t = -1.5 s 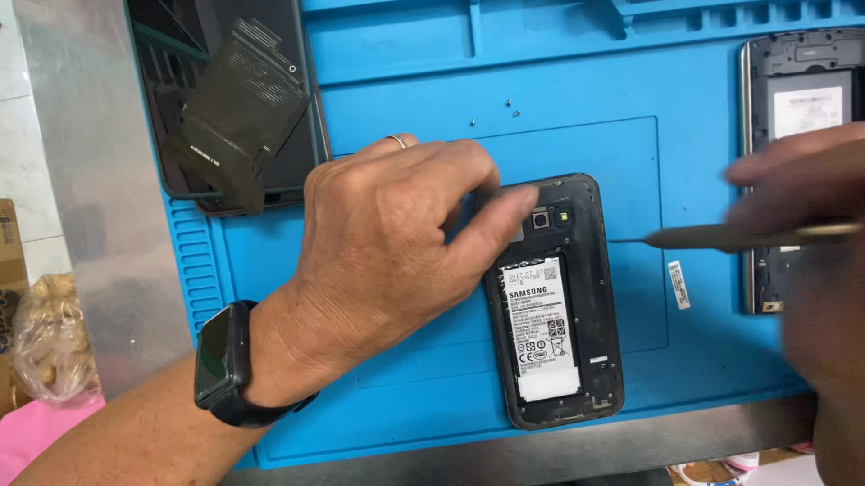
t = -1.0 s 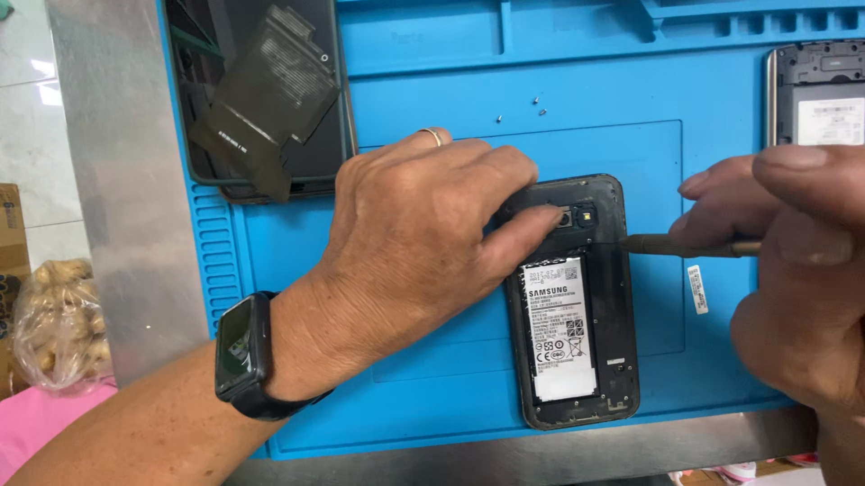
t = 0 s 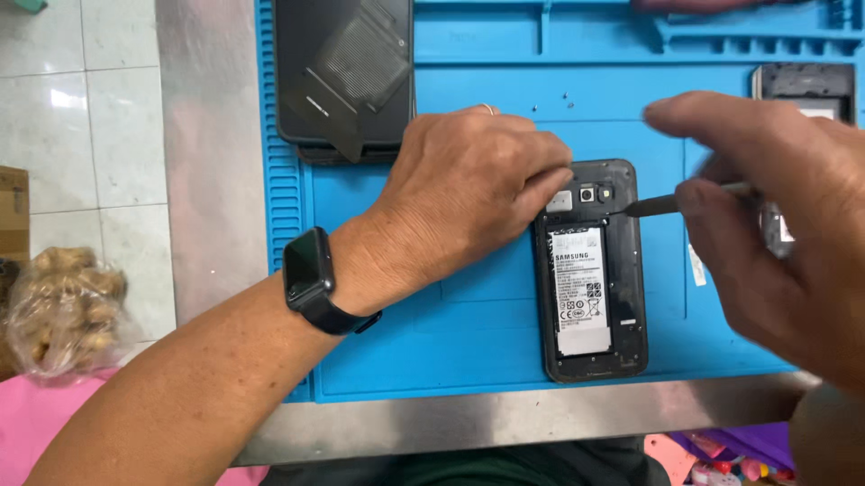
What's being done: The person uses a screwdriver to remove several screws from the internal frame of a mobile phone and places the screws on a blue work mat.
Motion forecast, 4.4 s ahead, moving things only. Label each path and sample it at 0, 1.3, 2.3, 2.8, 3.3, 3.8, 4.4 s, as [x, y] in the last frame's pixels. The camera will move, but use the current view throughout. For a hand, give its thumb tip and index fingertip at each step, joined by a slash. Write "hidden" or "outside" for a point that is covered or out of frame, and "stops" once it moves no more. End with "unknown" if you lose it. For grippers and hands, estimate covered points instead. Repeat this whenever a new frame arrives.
brass-colored precision screwdriver: [683, 201] [780, 189] hidden hidden hidden [701, 167] [746, 168]
left hand: [558, 167]/[537, 181] [688, 217]/[685, 236] [633, 211]/[610, 235] [590, 218]/[590, 221] [591, 220]/[647, 210] [594, 219]/[626, 221] [607, 224]/[642, 221]
right hand: [694, 178]/[660, 112] [666, 204]/[761, 7] [717, 183]/[662, 106] [706, 180]/[671, 110] [713, 136]/[708, 126] [668, 193]/[680, 129] [731, 167]/[706, 82]

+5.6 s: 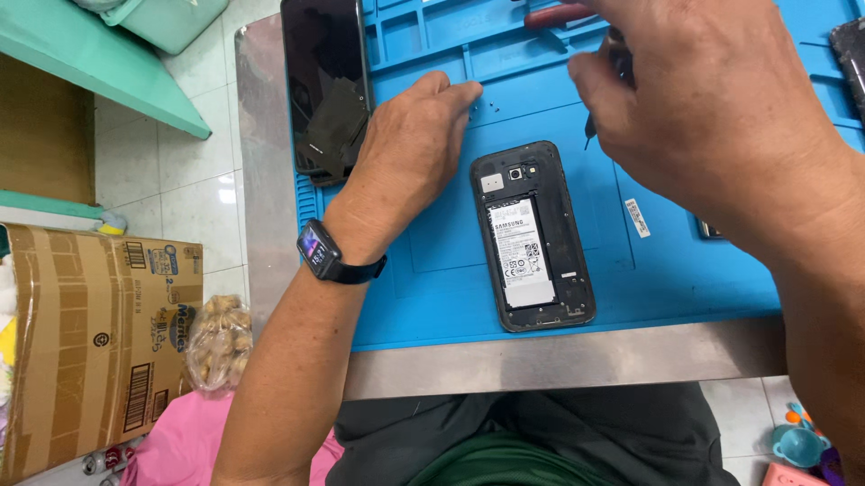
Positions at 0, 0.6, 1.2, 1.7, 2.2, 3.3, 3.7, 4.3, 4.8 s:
brass-colored precision screwdriver: [608, 74] [614, 79] [655, 174] [622, 184] [628, 180] [579, 172] [552, 180] [566, 332] hidden
left hand: [462, 109]/[476, 91] [512, 191]/[492, 194] [526, 178]/[477, 200] [533, 189]/[482, 200] [533, 189]/[480, 199] [521, 191]/[487, 200] [521, 194]/[498, 202] [556, 241]/[564, 236] [560, 408]/[571, 401]
right hand: [600, 56]/[556, 8] [609, 47]/[656, 44] [692, 111]/[660, 108] [651, 133]/[617, 129] [586, 145]/[599, 118] [575, 149]/[544, 117] [561, 210]/[515, 137] [604, 218]/[589, 204] [578, 380]/[567, 350]

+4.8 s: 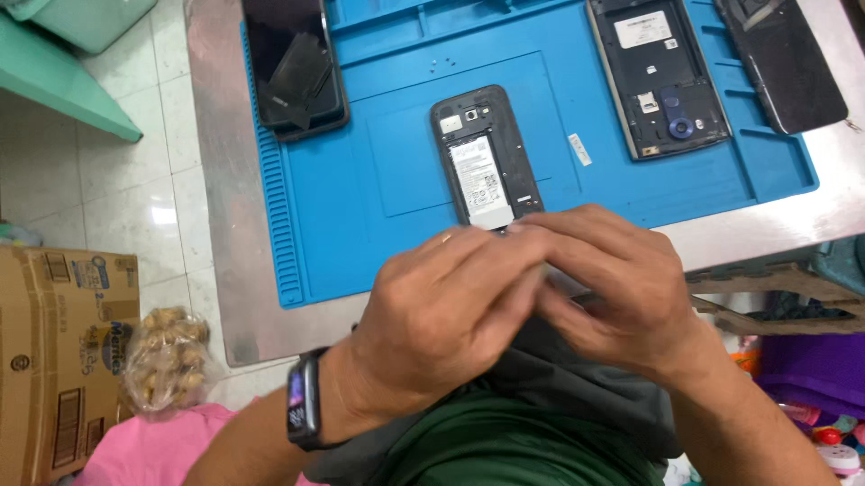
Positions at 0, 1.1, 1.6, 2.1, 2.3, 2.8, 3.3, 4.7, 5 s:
brass-colored precision screwdriver: hidden hidden hidden [536, 80] [536, 82] [536, 85] [525, 90] [559, 89] [571, 93]
left hand: [532, 269]/[540, 261] [522, 113]/[514, 118] [522, 114]/[505, 125] [523, 117]/[502, 130] [514, 132]/[500, 128] [500, 122]/[517, 101] [474, 137]/[504, 126] [490, 150]/[519, 135] [498, 149]/[522, 137]

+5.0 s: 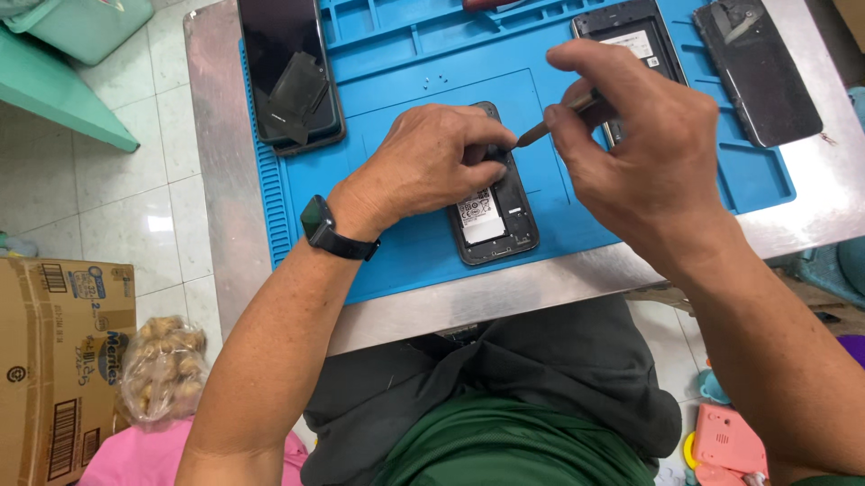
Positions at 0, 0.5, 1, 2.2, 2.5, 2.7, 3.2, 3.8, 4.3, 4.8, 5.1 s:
brass-colored precision screwdriver: [565, 113] [663, 159] [615, 155] [588, 150] [592, 156] [593, 153] [590, 156] [573, 62] [488, 37] [656, 57] [635, 133]
tiny silver screw: hidden hidden hidden hidden hidden hidden [512, 156] [466, 104] [431, 65] [421, 84] [421, 84]
left hand: [495, 164]/[519, 152] [474, 150]/[485, 177] [497, 125]/[495, 137] [496, 159]/[503, 159] [497, 162]/[507, 161] [498, 161]/[506, 162] [497, 159]/[505, 160] [407, 58]/[416, 43] [427, 74]/[432, 75] [396, 12]/[411, 16] [436, 128]/[418, 156]
right hand: [557, 103]/[555, 66] [678, 140]/[719, 109] [619, 136]/[642, 116] [597, 129]/[609, 119] [603, 133]/[609, 131] [611, 132]/[616, 123] [607, 135]/[611, 125] [589, 28]/[592, 22] outside [621, 29]/outside [638, 104]/[614, 60]

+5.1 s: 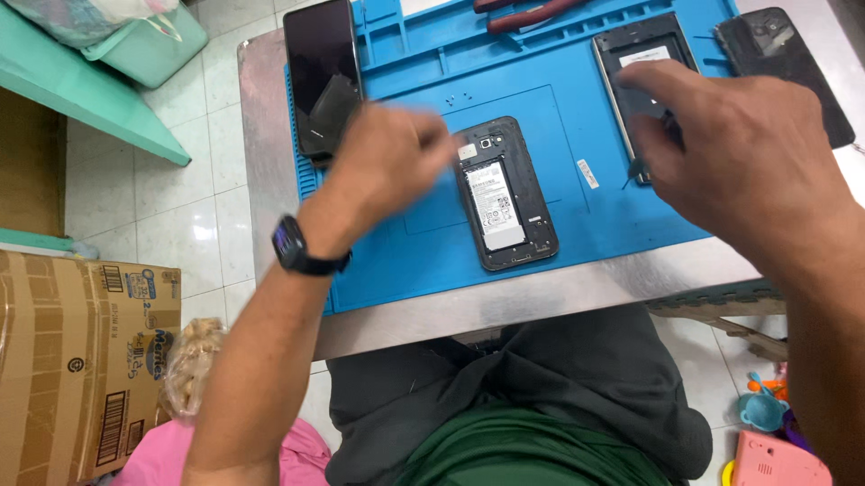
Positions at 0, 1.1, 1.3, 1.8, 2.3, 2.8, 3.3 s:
brass-colored precision screwdriver: [651, 146] [637, 213] [608, 202] [602, 193] [619, 168] [595, 202] [578, 191]
left hand: [459, 142]/[443, 168] [481, 193]/[444, 202] [504, 189]/[433, 188] [510, 198]/[442, 185] stops
right hand: [654, 118]/[629, 77] [618, 206]/[634, 153] [597, 183]/[604, 150] [588, 181]/[590, 142] [594, 151]/[603, 123] [567, 173]/[559, 159] [583, 182]/[535, 144]

